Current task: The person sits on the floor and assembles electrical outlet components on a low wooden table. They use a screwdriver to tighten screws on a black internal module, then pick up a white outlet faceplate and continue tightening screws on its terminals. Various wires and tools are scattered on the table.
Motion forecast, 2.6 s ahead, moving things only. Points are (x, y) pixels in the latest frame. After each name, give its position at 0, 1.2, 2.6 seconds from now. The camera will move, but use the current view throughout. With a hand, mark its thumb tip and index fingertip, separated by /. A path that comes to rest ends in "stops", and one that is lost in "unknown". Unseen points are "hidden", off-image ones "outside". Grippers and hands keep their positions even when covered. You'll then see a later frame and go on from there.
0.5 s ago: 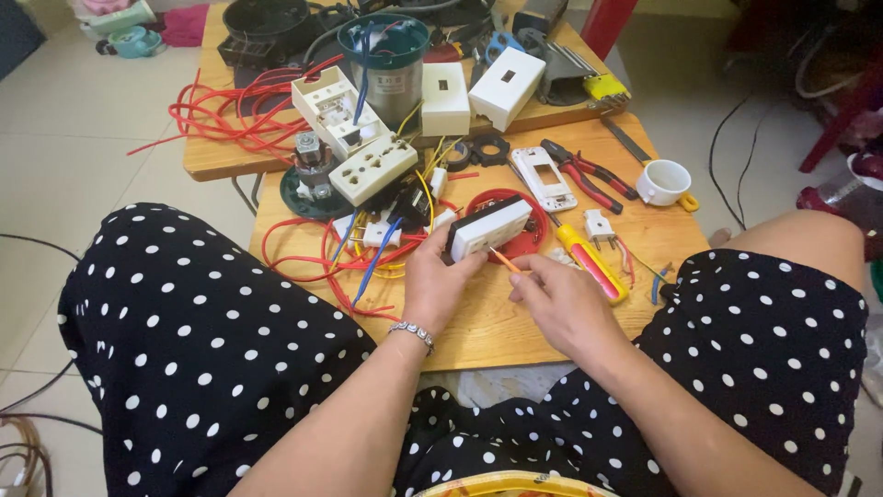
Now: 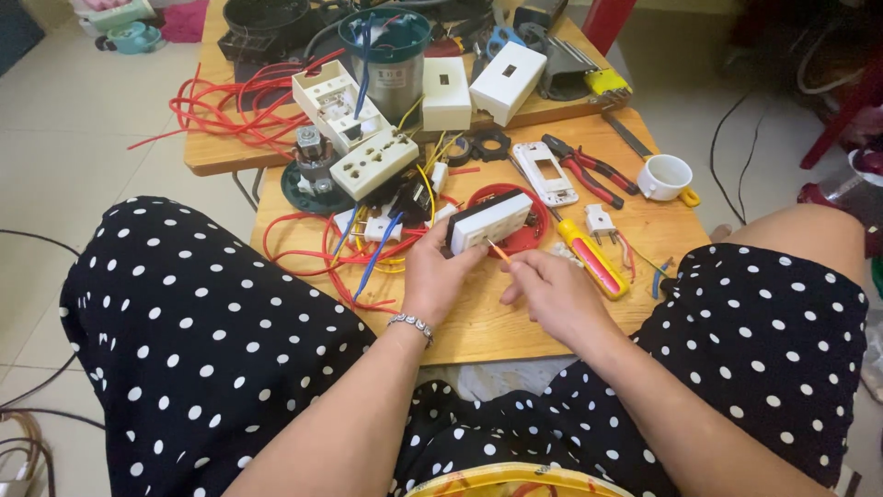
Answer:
small orange screwdriver: (509, 262) (523, 282) (512, 252)
right hand: (516, 269)/(503, 272) (505, 261)/(504, 254) (514, 259)/(505, 237)

